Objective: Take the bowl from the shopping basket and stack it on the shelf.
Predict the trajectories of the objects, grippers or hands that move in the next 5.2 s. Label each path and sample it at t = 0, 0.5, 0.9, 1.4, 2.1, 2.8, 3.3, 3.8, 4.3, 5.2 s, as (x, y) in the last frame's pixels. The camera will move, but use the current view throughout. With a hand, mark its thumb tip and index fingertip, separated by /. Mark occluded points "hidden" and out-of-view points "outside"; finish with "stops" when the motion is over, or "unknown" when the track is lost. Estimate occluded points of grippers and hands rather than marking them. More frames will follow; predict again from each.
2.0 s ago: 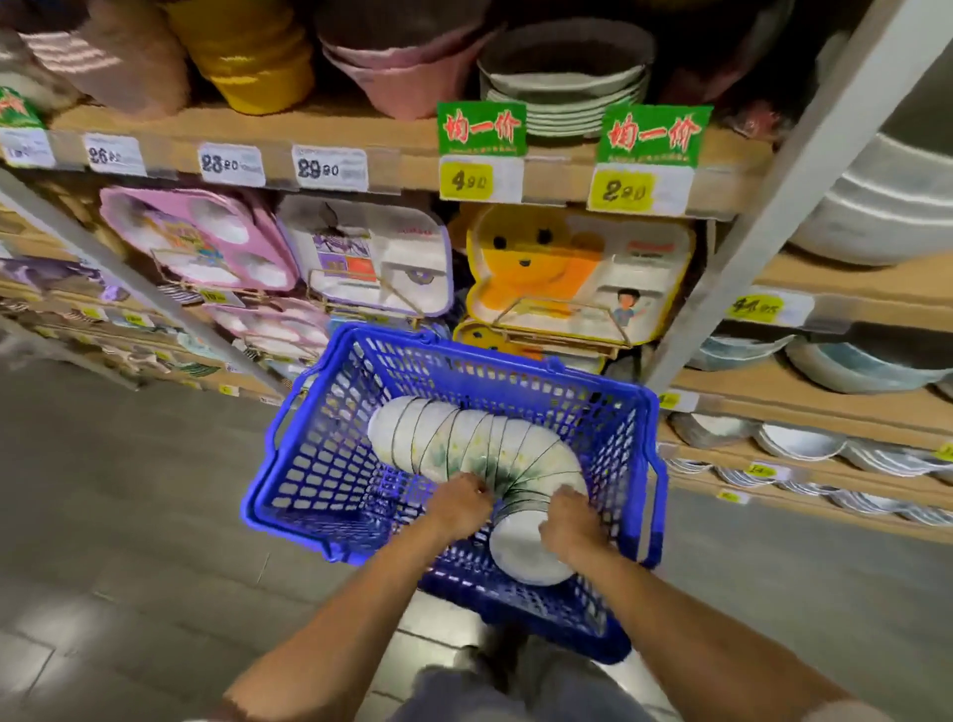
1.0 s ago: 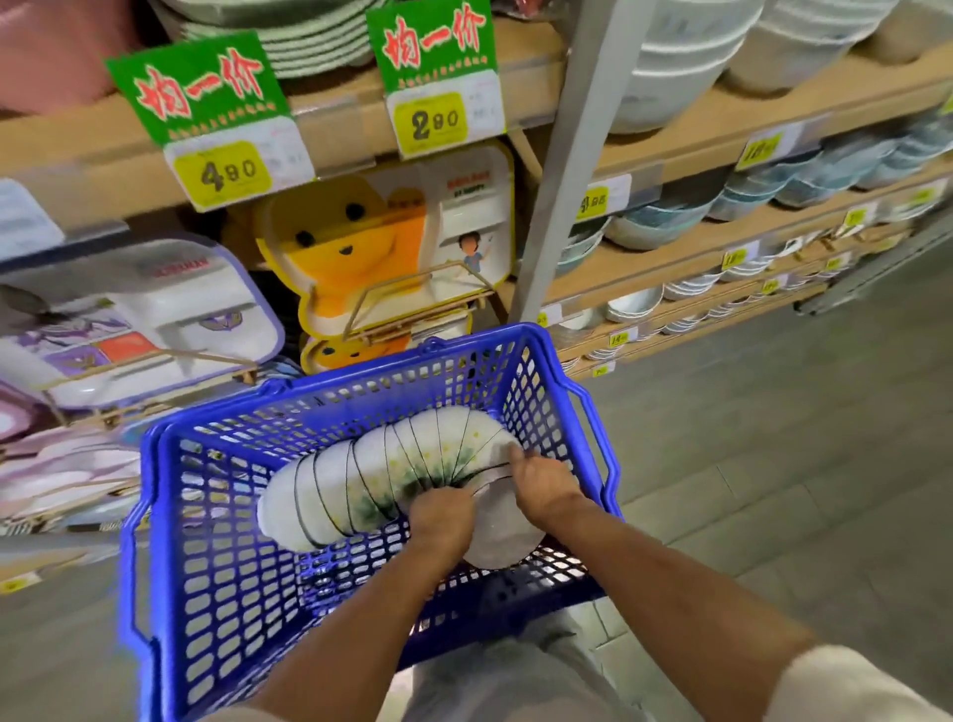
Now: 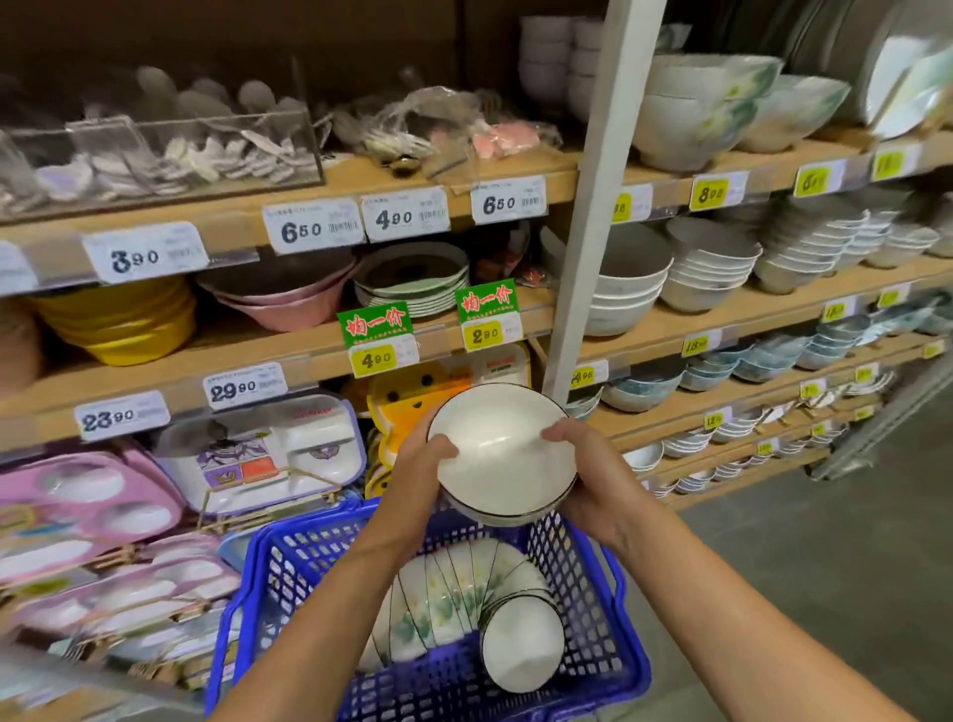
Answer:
white bowl with green lotus pattern: (503, 453) (576, 432) (846, 442) outside outside (927, 68) (931, 26) outside (796, 60) (776, 81)
left hand: (458, 444)/(474, 402) (507, 397)/(536, 366) (774, 392)/(818, 366) outside (915, 227)/(932, 194) outside/(905, 13) outside (928, 15)/outside (818, 84)/(748, 17) (813, 92)/(747, 75)
right hand: (539, 439)/(521, 414) (653, 391)/(609, 370) outside/(881, 376) outside outside (935, 59)/(900, 37) outside outside (848, 71)/(787, 12) (824, 96)/(757, 61)

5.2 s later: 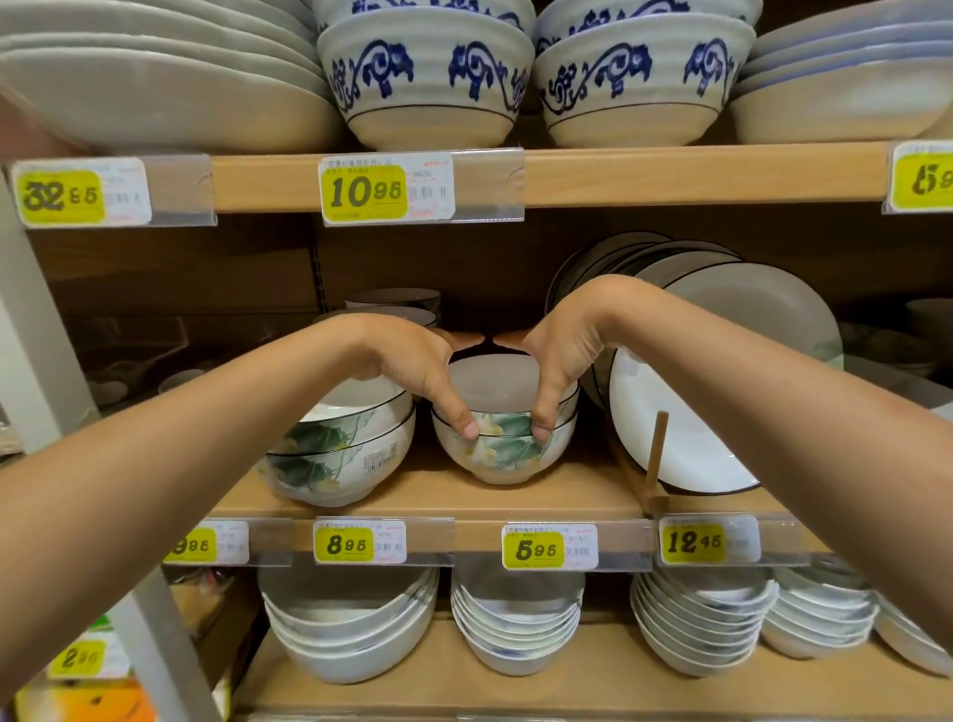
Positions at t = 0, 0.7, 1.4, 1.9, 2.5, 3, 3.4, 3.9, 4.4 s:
left hand: (479, 437)/(474, 386) (440, 405)/(412, 345) outside outside outside outside outside outside outside
right hand: (531, 435)/(511, 366) (536, 347)/(525, 314) outside outside outside outside outside outside outside

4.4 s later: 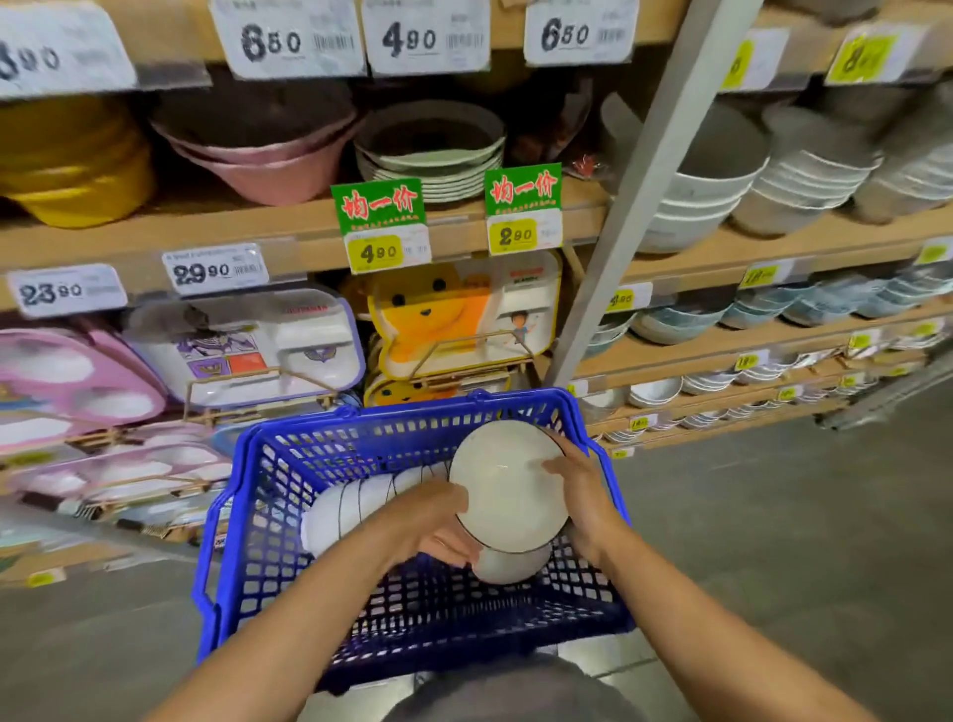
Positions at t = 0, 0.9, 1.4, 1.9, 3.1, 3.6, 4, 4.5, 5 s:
white bowl with green lotus pattern: (509, 485) (791, 443) outside outside outside outside outside outside outside
left hand: (466, 510)/(477, 511) (726, 403)/(743, 354) outside outside outside outside outside outside outside
right hand: (544, 468)/(527, 430) (898, 419)/(842, 372) outside outside outside outside outside outside outside

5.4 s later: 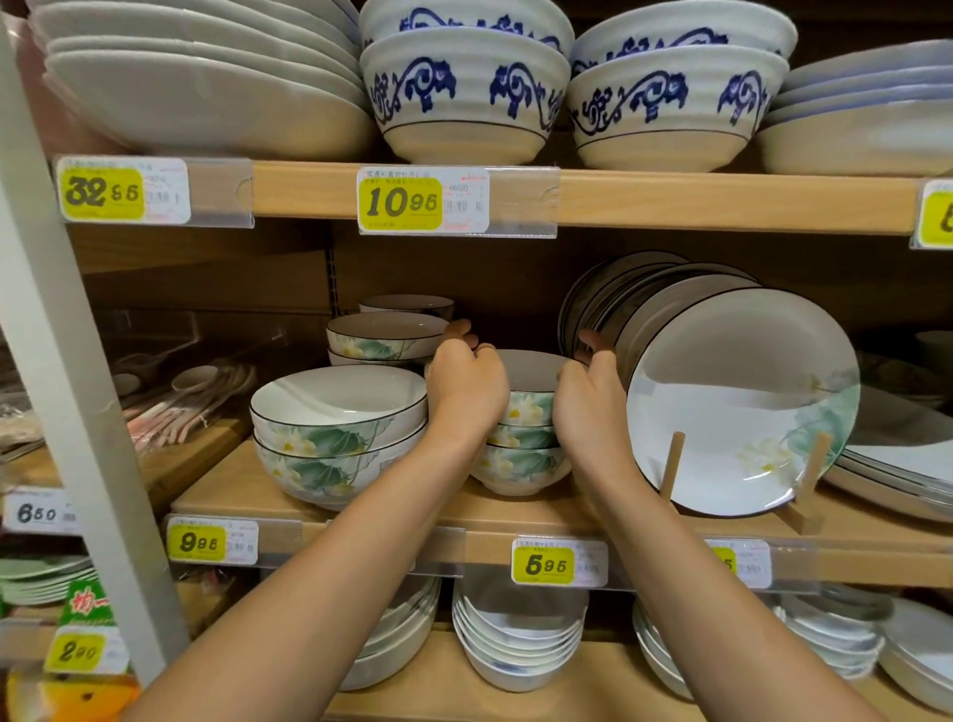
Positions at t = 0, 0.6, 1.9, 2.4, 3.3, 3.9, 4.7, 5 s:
left hand: (477, 343)/(469, 324) (474, 336)/(475, 330) (183, 663)/(255, 618) unknown
right hand: (572, 362)/(571, 353) (565, 354)/(567, 347) (508, 563)/(475, 527) outside outside outside outside outside

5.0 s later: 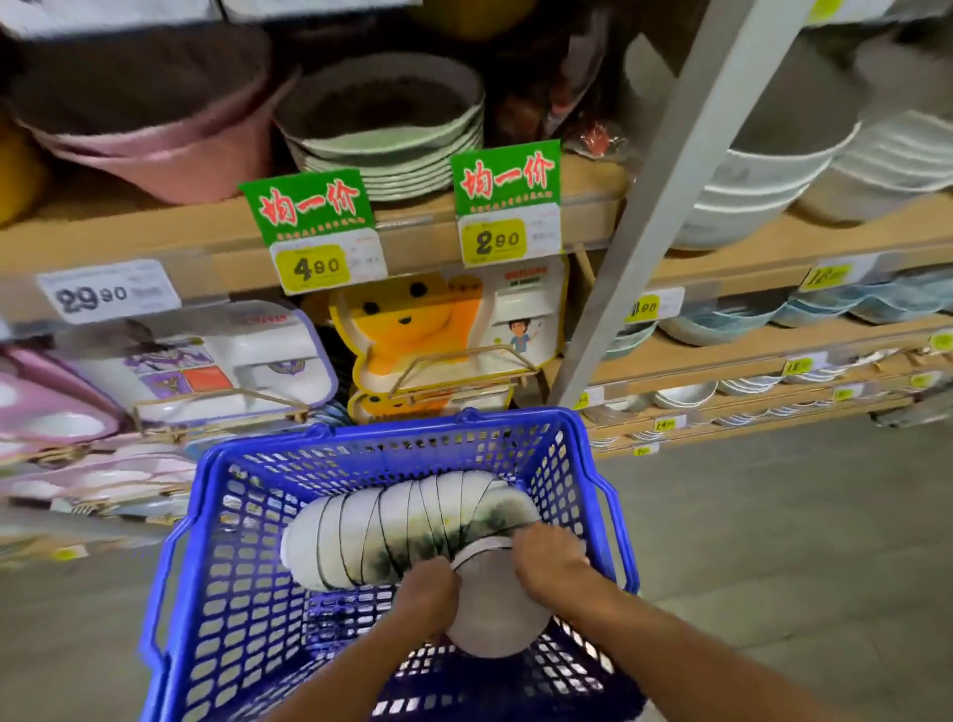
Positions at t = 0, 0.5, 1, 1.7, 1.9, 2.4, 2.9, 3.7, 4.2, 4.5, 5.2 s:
white bowl with green lotus pattern: (496, 600) (466, 458) (360, 402) (926, 671) outside outside outside hidden hidden outside outside
left hand: (442, 577)/(436, 581) (390, 480)/(388, 557) (203, 452)/(263, 329) (688, 608)/(830, 474) outside unknown
right hand: (534, 547)/(528, 538) (506, 409)/(479, 368) (442, 316)/(380, 271) outside outside unknown

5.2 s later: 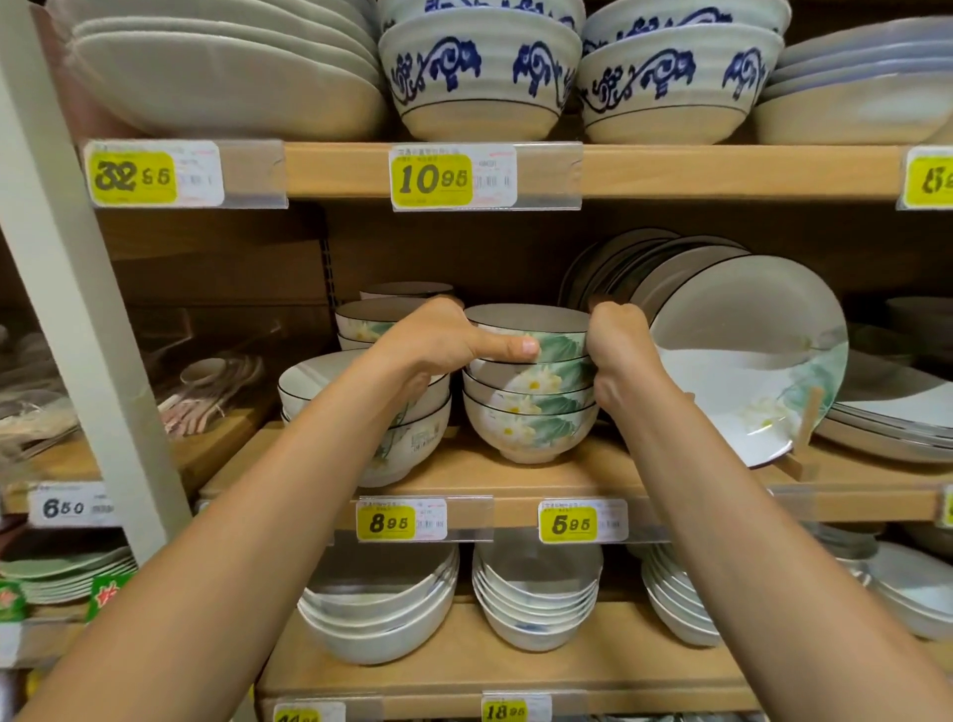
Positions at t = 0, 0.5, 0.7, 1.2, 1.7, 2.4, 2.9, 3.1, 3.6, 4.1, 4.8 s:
white bowl with green lotus pattern: (532, 332) (531, 333) (525, 334) (561, 340) hidden hidden hidden hidden hidden hidden hidden
left hand: (543, 346)/(504, 338) (547, 347)/(481, 347) (531, 336)/(469, 330) (378, 451)/(376, 407) outside outside outside outside outside outside outside
right hand: (602, 316)/(595, 309) (606, 278)/(607, 297) (599, 271)/(591, 280) (606, 394)/(576, 372) outside outside outside outside outside outside outside

